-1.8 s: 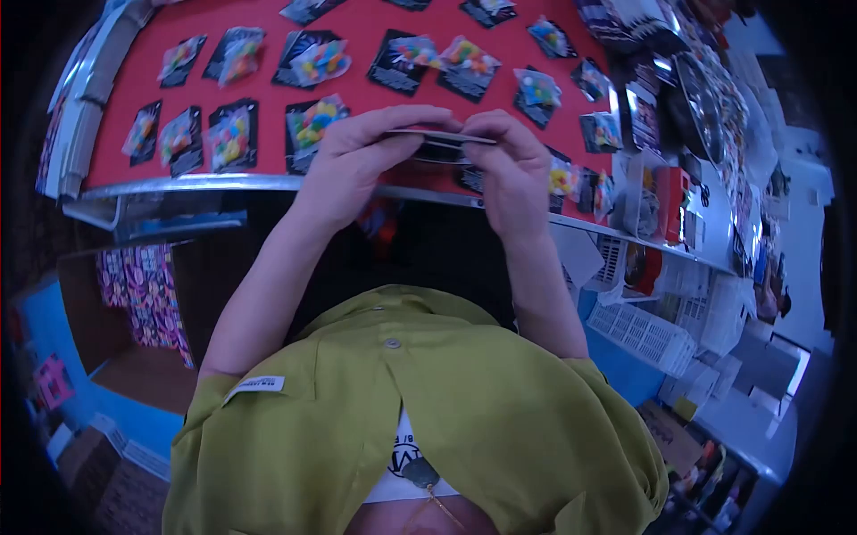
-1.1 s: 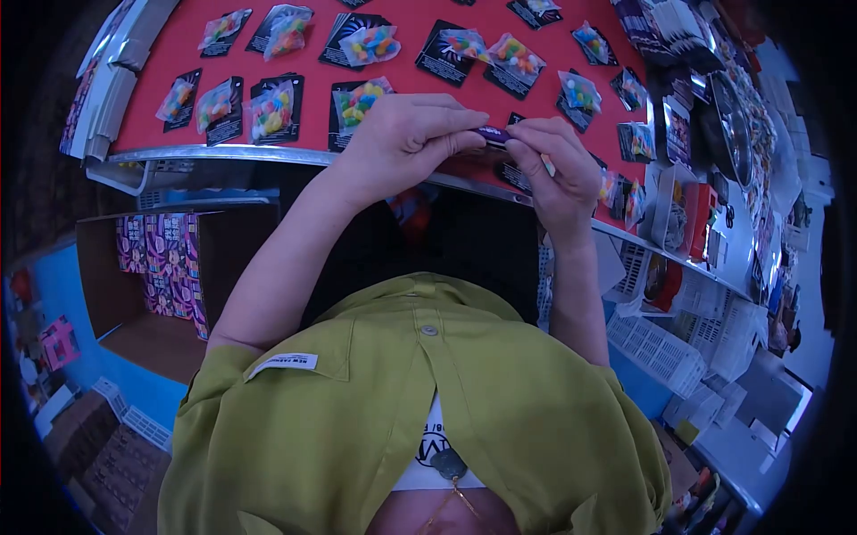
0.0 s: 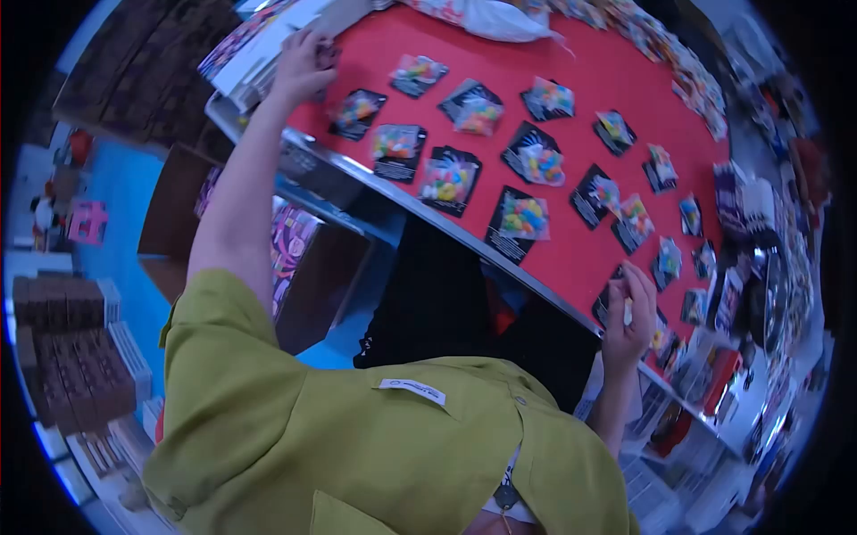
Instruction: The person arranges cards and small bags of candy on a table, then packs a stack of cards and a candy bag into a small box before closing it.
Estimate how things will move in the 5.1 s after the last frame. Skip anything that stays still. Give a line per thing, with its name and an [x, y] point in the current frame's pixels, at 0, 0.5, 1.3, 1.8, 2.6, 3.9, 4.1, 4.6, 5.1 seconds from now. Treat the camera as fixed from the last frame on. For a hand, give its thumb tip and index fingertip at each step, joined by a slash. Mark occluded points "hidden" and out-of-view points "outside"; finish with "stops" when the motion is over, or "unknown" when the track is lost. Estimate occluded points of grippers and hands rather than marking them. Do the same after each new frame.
small purple printed box: [323, 56] [305, 105] stops
small purple printed box: [730, 297] [735, 303] [751, 289] [628, 311] [593, 309] [601, 288] [600, 291] [608, 291] [588, 297]
left hand: [330, 68]/[325, 35] [315, 89]/[317, 77] [551, 134]/[551, 82] [615, 281]/[624, 263] [587, 264]/[589, 282] [584, 282]/[599, 263] [579, 281]/[594, 266] [568, 283]/[578, 242] [575, 287]/[588, 264]
right hand: [613, 287]/[626, 265] [715, 298]/[726, 299] [740, 292]/[742, 295] [622, 277]/[650, 250] [592, 321]/[613, 312] [608, 300]/[618, 282] [608, 300]/[615, 284] [609, 306]/[625, 299] [624, 295]/[648, 272]

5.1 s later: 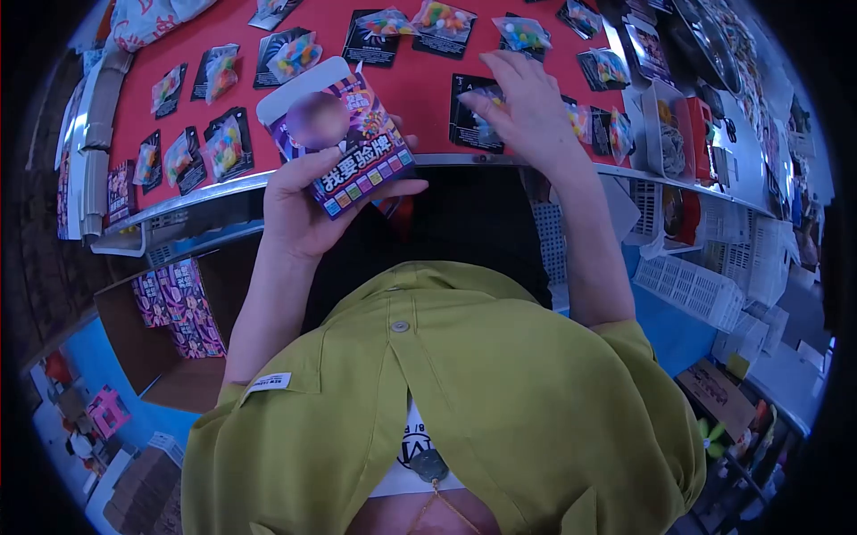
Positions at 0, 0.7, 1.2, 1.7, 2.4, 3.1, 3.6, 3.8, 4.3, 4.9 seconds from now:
small purple printed box: [344, 144] [363, 145] [420, 171] [415, 127] [451, 103] [404, 120] [404, 131] [412, 123] [415, 114] [403, 77]
stack of black cards: [474, 118] [472, 120] [423, 63] [410, 75] hidden hidden hidden hidden hidden hidden
small clear bag of colorful candy: [487, 104] [482, 101] [445, 61] [423, 78] hidden hidden hidden hidden hidden hidden
left hand: [331, 146]/[367, 104] [358, 152]/[383, 112] [405, 135]/[453, 147] [403, 152]/[429, 101] [435, 150]/[446, 87] [368, 122]/[400, 86] [379, 139]/[390, 105] [378, 121]/[385, 94] [393, 114]/[395, 93] [417, 140]/[362, 63]
right hand: [469, 102]/[485, 59] [462, 107]/[476, 74] [436, 26]/outside [497, 61]/[492, 6] [459, 115]/[468, 47] [458, 105]/[453, 95] [447, 155]/[451, 120] [448, 137]/[450, 109] [446, 110]/[438, 93] [421, 88]/[407, 66]

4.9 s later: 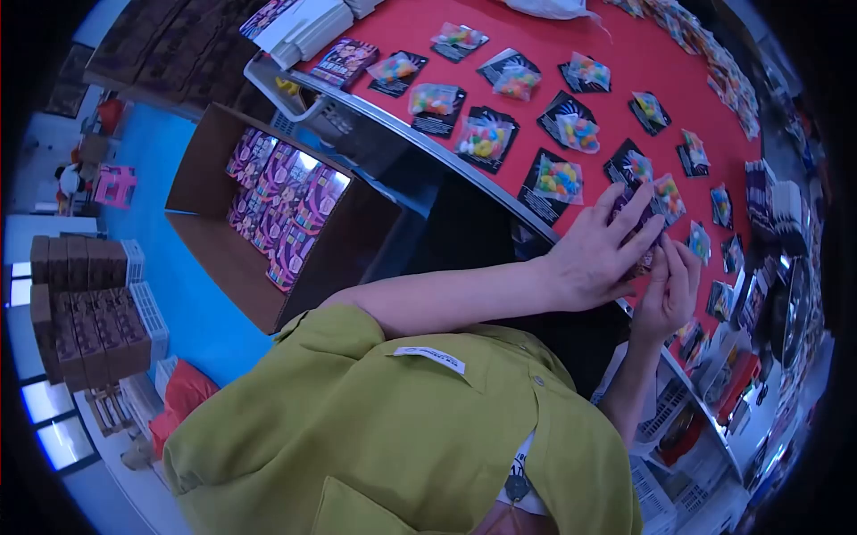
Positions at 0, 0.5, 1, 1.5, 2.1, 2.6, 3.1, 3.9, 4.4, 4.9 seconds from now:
small purple printed box: [639, 225] [352, 35] [354, 45] [346, 66] stops
small purple printed box: [753, 300] [753, 300] [753, 300] [753, 300] [753, 300] [752, 298] [749, 304] [596, 276] [588, 289] [600, 289]
left hand: [632, 277]/[658, 219] [359, 48]/[354, 11] [364, 51]/[356, 29] [372, 47]/[366, 31] [366, 48]/[367, 38] [361, 49]/[358, 40] outside [631, 255]/[644, 244] [632, 298]/[642, 285] [639, 257]/[631, 277]
right hand: [658, 253]/[664, 235] [648, 260]/[660, 240] [616, 288]/[635, 276] [591, 320]/[608, 315] [606, 343]/[620, 333] [746, 304]/[757, 306] [748, 296]/[746, 292] [665, 280]/[693, 260] [656, 291]/[669, 286] [626, 316]/[654, 312]

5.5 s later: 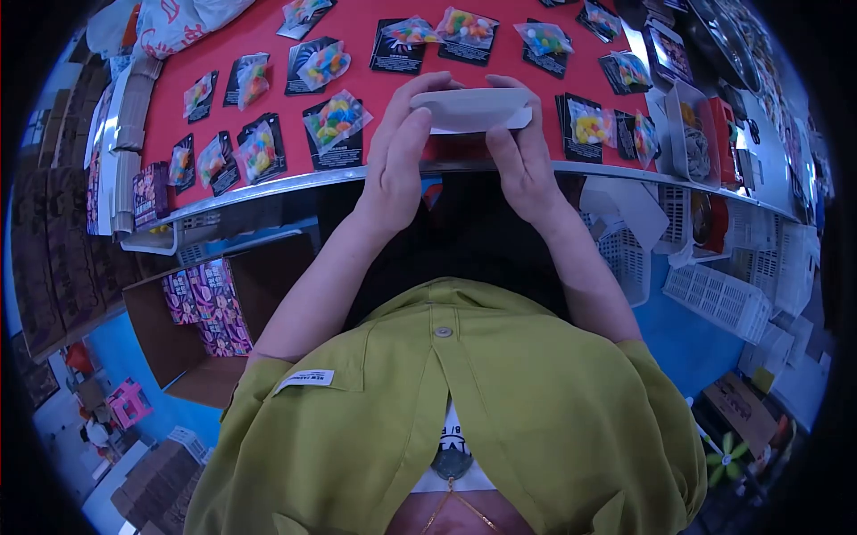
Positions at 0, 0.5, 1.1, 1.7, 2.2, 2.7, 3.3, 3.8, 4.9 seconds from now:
small purple printed box: [469, 127] [482, 113] [453, 130] [467, 136] [461, 134] [463, 133] [274, 222] [275, 218] [421, 96]
left hand: [412, 109]/[443, 74] [438, 92]/[457, 75] [408, 107]/[434, 95] [425, 139]/[430, 103] [434, 141]/[433, 126] [426, 155]/[431, 131] [230, 233]/[273, 172] [256, 233]/[275, 178] [400, 133]/[411, 61]
right hand: [489, 133]/[493, 80] [502, 125]/[495, 91] [469, 126]/[477, 102] [501, 128]/[489, 107] [477, 146]/[471, 121] [482, 141]/[472, 118] [327, 132]/[321, 101] [326, 133]/[331, 97] [411, 104]/[399, 84]

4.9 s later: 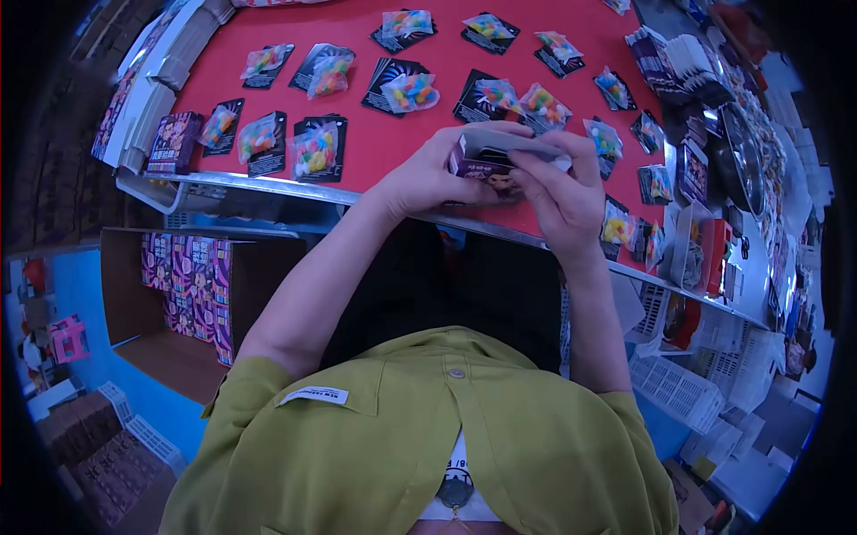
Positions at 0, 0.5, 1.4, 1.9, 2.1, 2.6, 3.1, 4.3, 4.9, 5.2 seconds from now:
small purple printed box: [502, 163] [497, 187] [503, 187] [503, 196] [508, 199] [508, 202] [503, 203] [172, 136] stops
left hand: [493, 198]/[515, 133] [471, 165]/[502, 152] [470, 163]/[503, 150] [477, 169]/[501, 155] [481, 174]/[499, 157] [491, 211]/[501, 180] [492, 195]/[499, 178] [184, 134]/[184, 105] [177, 132]/[180, 110] [163, 114]/[164, 87]
right hand: [511, 176]/[511, 155] [530, 191]/[529, 165] [566, 185]/[556, 153] [562, 207]/[557, 169] [552, 201]/[550, 172] [529, 213]/[534, 187] [530, 210]/[534, 189] [495, 184]/[494, 159] [655, 133]/[658, 129] [681, 160]/[690, 159]

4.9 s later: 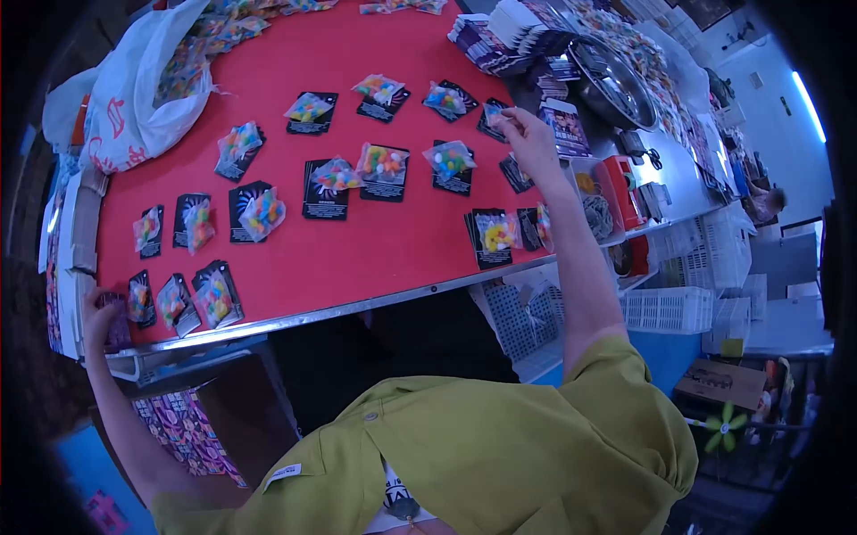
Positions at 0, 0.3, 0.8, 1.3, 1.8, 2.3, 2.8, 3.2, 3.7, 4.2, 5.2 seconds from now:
small purple printed box: [564, 128] [560, 121] [556, 97] [335, 271] [368, 291] [378, 295] [372, 269] [368, 266] [364, 279] [361, 282] [362, 287]
left hand: [110, 310]/[103, 288] [93, 302]/[83, 276] [207, 242]/[185, 194] [348, 284]/[358, 237] [362, 280]/[370, 259] [328, 267]/[345, 271] [326, 271]/[336, 228] [341, 255]/[351, 240] [343, 289]/[340, 250] [348, 299]/[338, 261] [337, 290]/[355, 264]
right hand: [498, 123]/[502, 115] [542, 127]/[552, 119] [554, 120]/[555, 119] [350, 277]/[335, 226] [380, 252]/[369, 214] [388, 316]/[394, 292] [383, 263]/[388, 215] [386, 267]/[380, 235] [387, 272]/[374, 246] [384, 287]/[375, 271] [386, 290]/[372, 280]

